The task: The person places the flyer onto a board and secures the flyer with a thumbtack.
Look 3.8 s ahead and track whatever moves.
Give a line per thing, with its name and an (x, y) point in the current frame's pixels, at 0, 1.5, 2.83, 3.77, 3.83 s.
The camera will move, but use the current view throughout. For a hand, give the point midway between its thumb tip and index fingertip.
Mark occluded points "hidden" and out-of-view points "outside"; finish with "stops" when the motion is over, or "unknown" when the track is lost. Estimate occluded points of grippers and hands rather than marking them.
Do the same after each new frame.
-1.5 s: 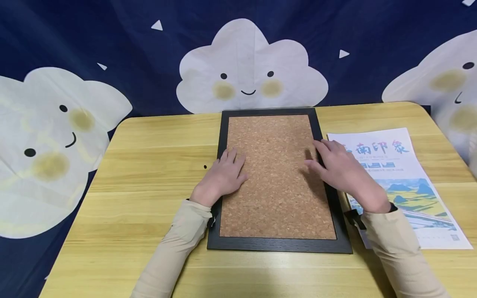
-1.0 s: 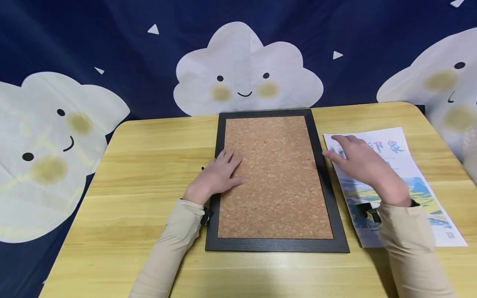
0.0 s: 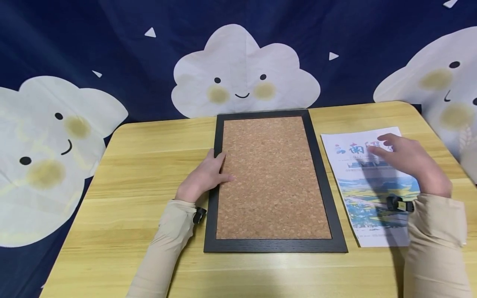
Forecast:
colorful landscape flyer: (385, 182) (385, 182) hidden (367, 179) (366, 179)
right hand: (377, 143) (409, 156) unknown

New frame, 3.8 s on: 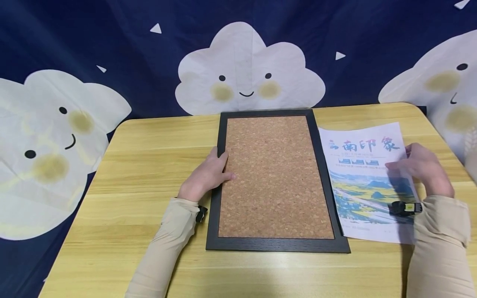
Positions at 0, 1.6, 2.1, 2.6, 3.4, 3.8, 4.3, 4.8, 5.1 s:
colorful landscape flyer: (370, 180) (386, 142) hidden hidden (317, 160) (299, 163) (293, 164) stops
right hand: (398, 163) (441, 118) unknown

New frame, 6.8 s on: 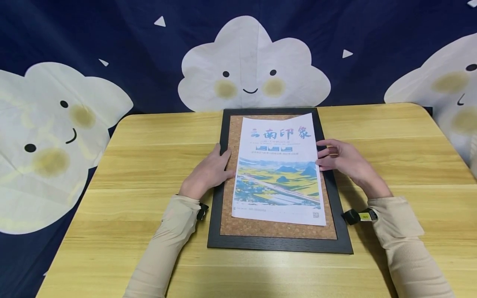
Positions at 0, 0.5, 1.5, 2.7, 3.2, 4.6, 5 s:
right hand: (316, 151) (317, 151) (315, 151) (308, 158) (306, 165) (305, 171) unknown

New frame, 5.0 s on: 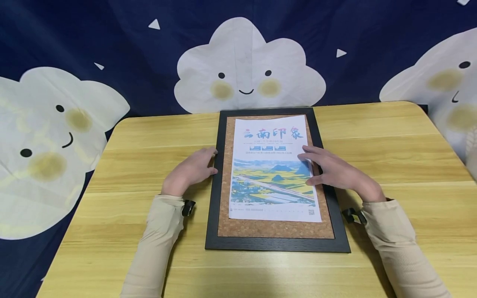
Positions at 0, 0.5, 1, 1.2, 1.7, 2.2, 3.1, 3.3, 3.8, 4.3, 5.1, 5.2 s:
left hand: (216, 160) (212, 167) (203, 165) (200, 166) (200, 169) (201, 170) (201, 171) (202, 170) (202, 160) (216, 146) (262, 132) (265, 133)

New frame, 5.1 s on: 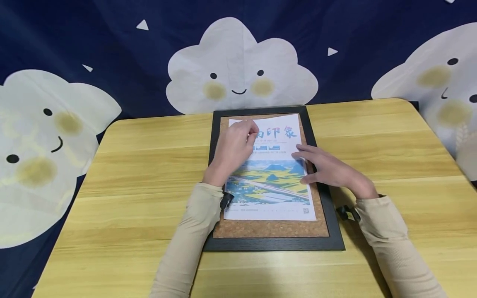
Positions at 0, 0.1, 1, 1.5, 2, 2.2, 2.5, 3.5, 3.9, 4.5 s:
left hand: (256, 132) (258, 134) (265, 137) (268, 141) (265, 129) (261, 121) (257, 120) (255, 125) stops

